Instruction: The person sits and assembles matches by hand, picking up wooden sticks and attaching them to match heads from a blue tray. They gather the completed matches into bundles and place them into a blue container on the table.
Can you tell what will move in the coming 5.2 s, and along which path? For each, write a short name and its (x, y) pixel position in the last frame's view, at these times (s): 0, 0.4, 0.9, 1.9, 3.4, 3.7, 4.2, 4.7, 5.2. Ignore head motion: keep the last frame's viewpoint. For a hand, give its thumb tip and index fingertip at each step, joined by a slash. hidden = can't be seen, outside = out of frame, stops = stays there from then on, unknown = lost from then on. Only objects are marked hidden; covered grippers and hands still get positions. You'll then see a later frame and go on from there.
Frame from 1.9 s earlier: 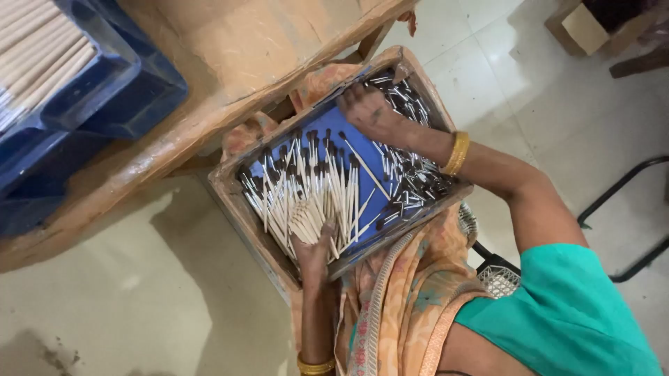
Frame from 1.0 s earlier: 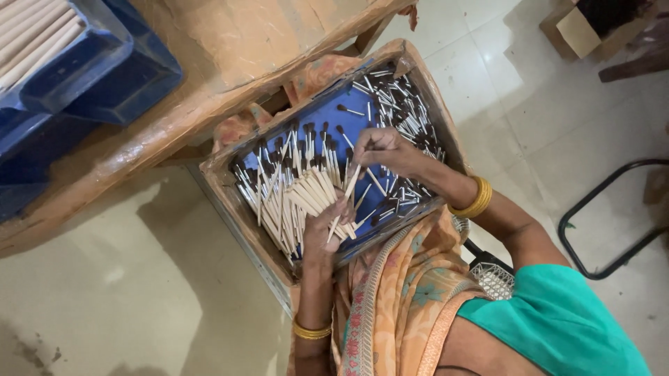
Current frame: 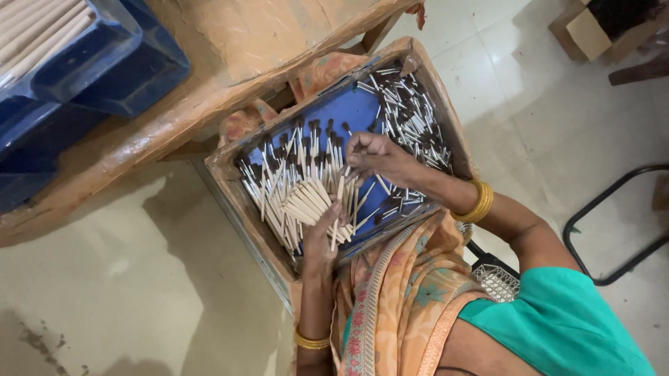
bundle of wooden sticks: (314, 207) (349, 210) (316, 212) (324, 214) (309, 209) (320, 205) (312, 222) (313, 208) (329, 203)
dark-tipped metal head: hidden hidden hidden hidden (353, 132) (359, 160) hidden hidden hidden
dark-tipped metal head: hidden hidden hidden hidden hidden hidden hidden (363, 125) (360, 170)
left hand: (337, 207)/(335, 196) (354, 205)/(344, 196) (340, 213)/(326, 202) (342, 214)/(335, 210) (331, 207)/(332, 198) (342, 204)/(344, 197) (332, 226)/(328, 228) (334, 204)/(333, 195) (352, 200)/(344, 194)
right hand: (353, 157)/(350, 159) (350, 160)/(351, 162) (365, 98)/(371, 90) (359, 124)/(360, 115) (359, 124)/(356, 125) (358, 152)/(357, 157) (394, 103)/(391, 97) (365, 124)/(364, 126) (362, 162)/(360, 164)

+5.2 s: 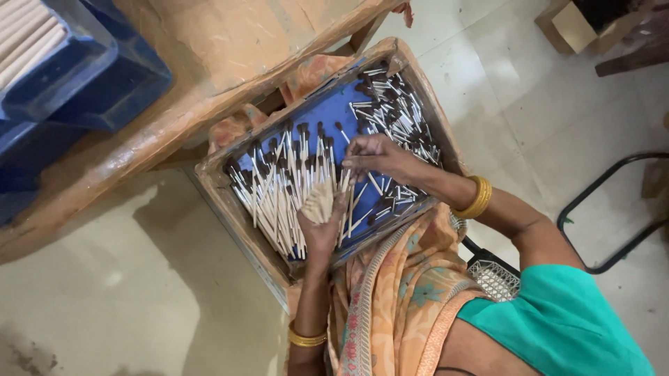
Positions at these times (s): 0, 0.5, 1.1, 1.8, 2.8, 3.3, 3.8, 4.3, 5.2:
bundle of wooden sticks: (319, 204) (303, 220) (316, 205) (305, 212) (304, 228) (309, 209) (306, 223) (310, 201) (317, 196)
left hand: (341, 200)/(334, 194) (321, 222)/(286, 229) (342, 198)/(336, 190) (327, 207)/(322, 201) (321, 225)/(320, 223) (332, 206)/(332, 197) (325, 222)/(322, 218) (333, 194)/(323, 181) (339, 192)/(341, 181)
right hand: (350, 162)/(349, 164) (379, 98)/(365, 86) (348, 159)/(347, 163) (350, 114)/(352, 109) (364, 99)/(355, 84) (343, 153)/(341, 157) (385, 85)/(384, 82) (363, 96)/(364, 83) (361, 134)/(359, 136)

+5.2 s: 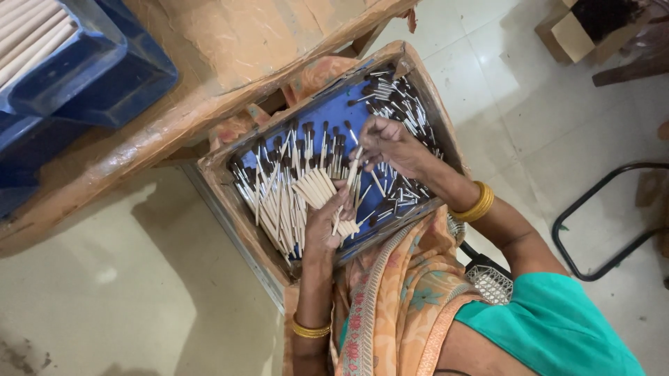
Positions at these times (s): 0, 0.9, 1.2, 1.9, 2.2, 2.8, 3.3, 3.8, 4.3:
bundle of wooden sticks: (321, 196) (303, 225) (306, 211) (311, 227) (304, 223) (323, 212) (308, 224) (302, 219) (322, 195)
left hand: (343, 193)/(346, 182) (322, 222)/(317, 212) (330, 206)/(319, 208) (328, 223)/(324, 218) (324, 217)/(311, 213) (337, 208)/(335, 202) (324, 219)/(321, 210) (324, 215)/(301, 211) (345, 190)/(346, 183)
right hand: (366, 135)/(364, 137) (367, 101)/(357, 87) (349, 134)/(347, 134) (369, 106)/(359, 87) (357, 109)/(352, 100) (348, 164)/(346, 166) (387, 88)/(378, 77) (370, 101)/(370, 94) (357, 150)/(353, 152)

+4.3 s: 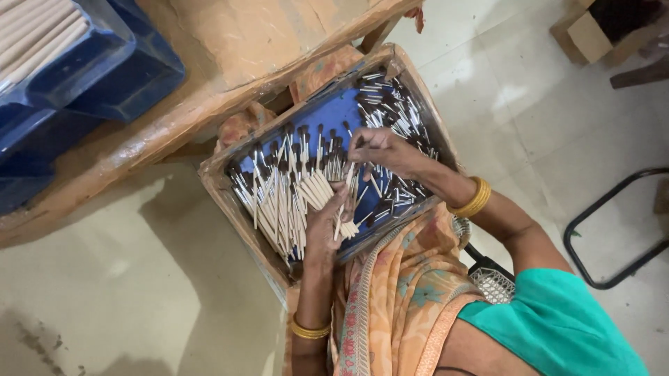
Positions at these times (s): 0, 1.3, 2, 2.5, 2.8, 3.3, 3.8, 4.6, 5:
bundle of wooden sticks: (321, 196) (324, 214) (300, 217) (311, 197) (312, 200) (324, 212) (308, 217) (321, 209) (322, 213)
left hand: (343, 191)/(344, 185) (337, 212)/(328, 200) (320, 214)/(312, 205) (331, 193)/(331, 178) (330, 196)/(332, 184) (333, 213)/(330, 201) (324, 210)/(318, 203) (337, 206)/(343, 197) (341, 204)/(338, 196)
right hand: (355, 152)/(350, 154) (345, 166)/(344, 169) (380, 97)/(369, 84) (356, 112)/(355, 107) (344, 145)/(341, 150) (359, 138)/(358, 142) (370, 107)/(364, 98) (355, 155)/(351, 157) (348, 167)/(348, 169)

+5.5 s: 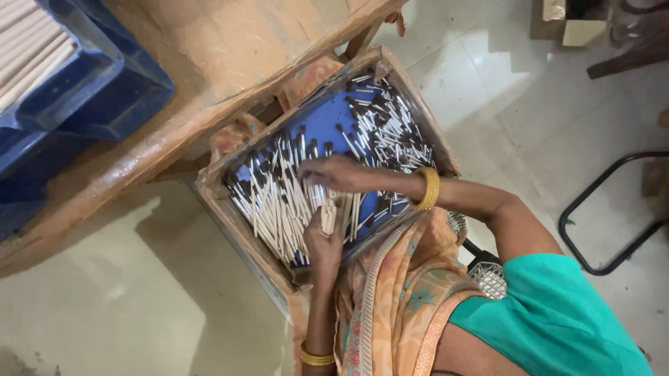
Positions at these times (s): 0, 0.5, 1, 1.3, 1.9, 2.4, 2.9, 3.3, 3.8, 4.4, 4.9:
bundle of wooden sticks: (328, 217) (303, 229) (304, 211) (311, 212) (305, 220) (316, 201) (315, 223) (304, 216) (329, 213) (305, 215) (319, 214)
dark-tipped metal head: hidden hidden hidden hidden hidden hidden hidden (338, 142) (339, 178) hidden hidden
dark-tipped metal head: hidden hidden hidden hidden hidden hidden hidden hidden hidden (336, 146) (335, 180)
left hand: (335, 218)/(324, 212) (315, 226)/(292, 217) (321, 204)/(329, 191) (331, 203)/(336, 207) (321, 216)/(307, 213) (333, 197)/(339, 185) (328, 218)/(328, 211) (324, 209)/(325, 194) (335, 211)/(334, 200) (327, 209)/(330, 202) (332, 209)/(333, 206)
right hand: (314, 171)/(304, 173) (371, 85)/(357, 78) (339, 145)/(334, 146) (338, 162)/(338, 165) (358, 89)/(354, 80) (344, 152)/(342, 153) (369, 109)/(357, 103) (341, 134)/(339, 124) (339, 164)/(339, 167) (338, 143)/(334, 139) (335, 174)/(334, 174)

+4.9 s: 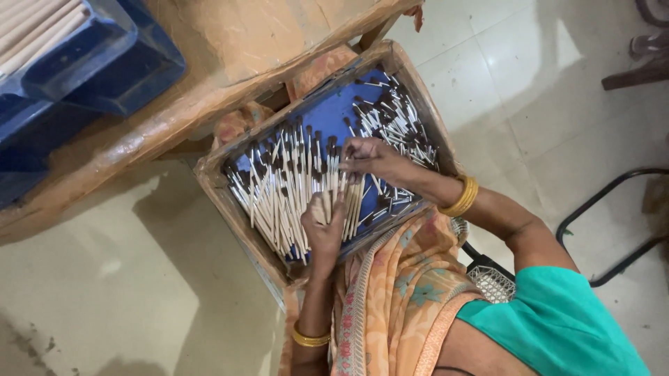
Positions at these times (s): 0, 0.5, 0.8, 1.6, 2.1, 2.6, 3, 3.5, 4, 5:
bundle of wooden sticks: (324, 207) (302, 210) (317, 200) (324, 210) (311, 200) (323, 197) (330, 202) (316, 203) (314, 198) (316, 219)
left hand: (338, 202)/(338, 200) (321, 204)/(305, 192) (335, 197)/(339, 186) (333, 209)/(331, 195) (333, 199)/(333, 186) (346, 192)/(345, 188) (330, 209)/(330, 191) (332, 206)/(331, 191) (338, 199)/(338, 183) (326, 220)/(328, 209)
right hand: (344, 166)/(343, 167) (368, 105)/(361, 98) (351, 143)/(349, 147) (363, 126)/(362, 124) (372, 93)/(361, 86) (353, 151)/(353, 151) (381, 135)/(377, 133) (359, 121)/(359, 115) (350, 152)/(345, 151) (361, 126)/(351, 113)

